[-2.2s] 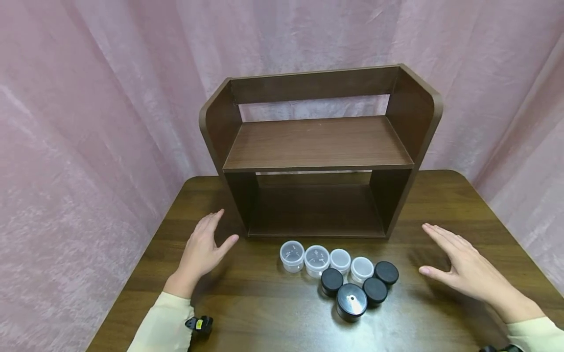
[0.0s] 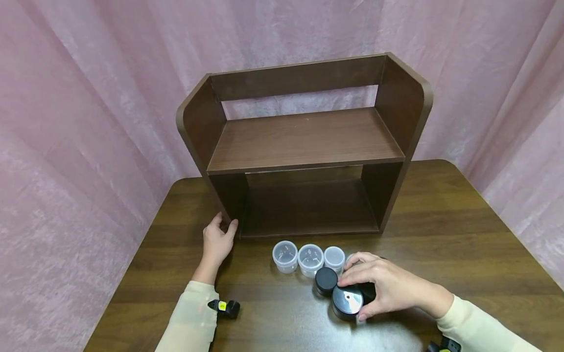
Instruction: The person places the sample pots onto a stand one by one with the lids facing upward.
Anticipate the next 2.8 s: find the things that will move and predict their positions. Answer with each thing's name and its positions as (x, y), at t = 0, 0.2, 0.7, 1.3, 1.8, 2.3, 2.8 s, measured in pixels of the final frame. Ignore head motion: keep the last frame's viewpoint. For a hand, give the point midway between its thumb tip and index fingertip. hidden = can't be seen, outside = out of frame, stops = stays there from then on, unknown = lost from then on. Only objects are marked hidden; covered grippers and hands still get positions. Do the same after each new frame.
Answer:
large black pot: (347, 302) (347, 301) (348, 300) (351, 287) (358, 262) (357, 231) (333, 194)
right hand: (345, 302) (345, 301) (345, 298) (348, 285) (358, 261) (357, 231) (334, 190)

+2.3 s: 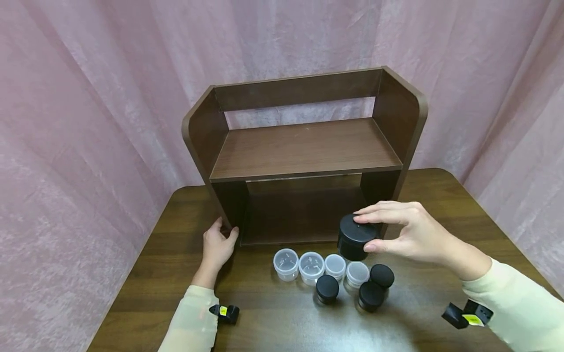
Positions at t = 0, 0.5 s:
large black pot: (357, 237) (334, 200)
right hand: (357, 236) (334, 196)

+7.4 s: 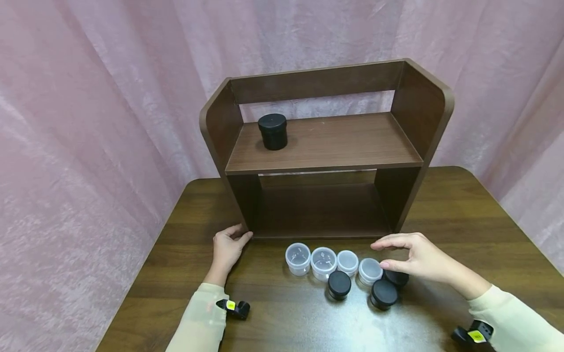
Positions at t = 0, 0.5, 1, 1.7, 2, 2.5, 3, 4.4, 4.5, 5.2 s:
small black pot: (396, 278) (396, 278) (395, 277) (396, 276) (397, 273) (395, 267) (394, 259) (371, 234) (369, 233) (345, 228)
right hand: (373, 256) (392, 271) (396, 279) (396, 276) (396, 273) (395, 266) (393, 255) (371, 231) (368, 229) (345, 224)

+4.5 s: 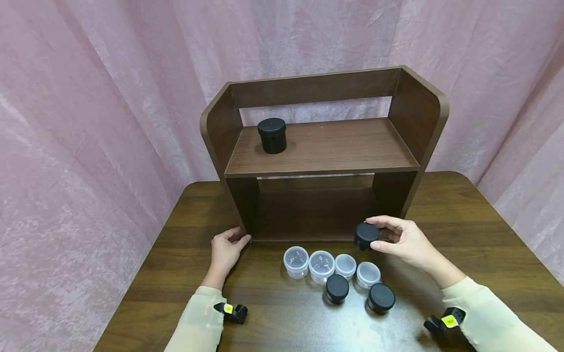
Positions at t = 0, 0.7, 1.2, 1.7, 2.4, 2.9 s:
small black pot: (367, 237) (343, 231) (332, 221) (322, 211) (307, 188) (289, 164)
right hand: (366, 233) (343, 227) (332, 217) (322, 206) (308, 182) (290, 159)

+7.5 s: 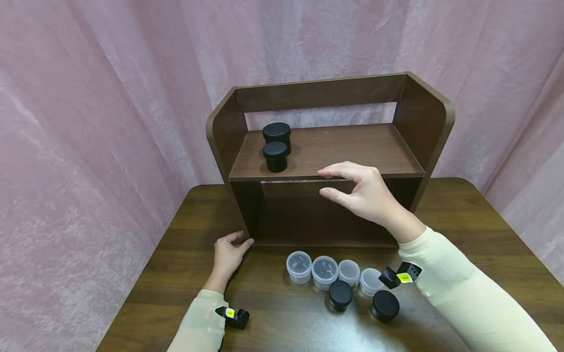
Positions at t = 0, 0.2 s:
right hand: (318, 184) (314, 199)

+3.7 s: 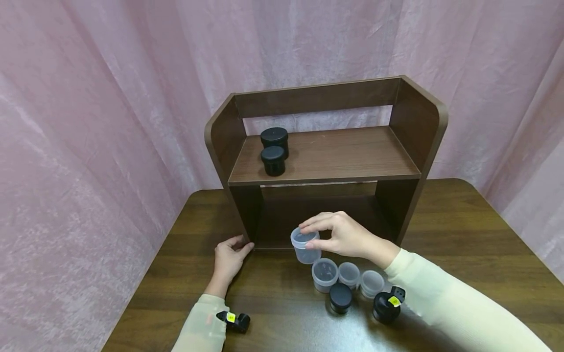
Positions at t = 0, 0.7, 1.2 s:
clear plastic pot: (306, 244) (319, 226) (328, 206)
right hand: (300, 241) (316, 221) (328, 201)

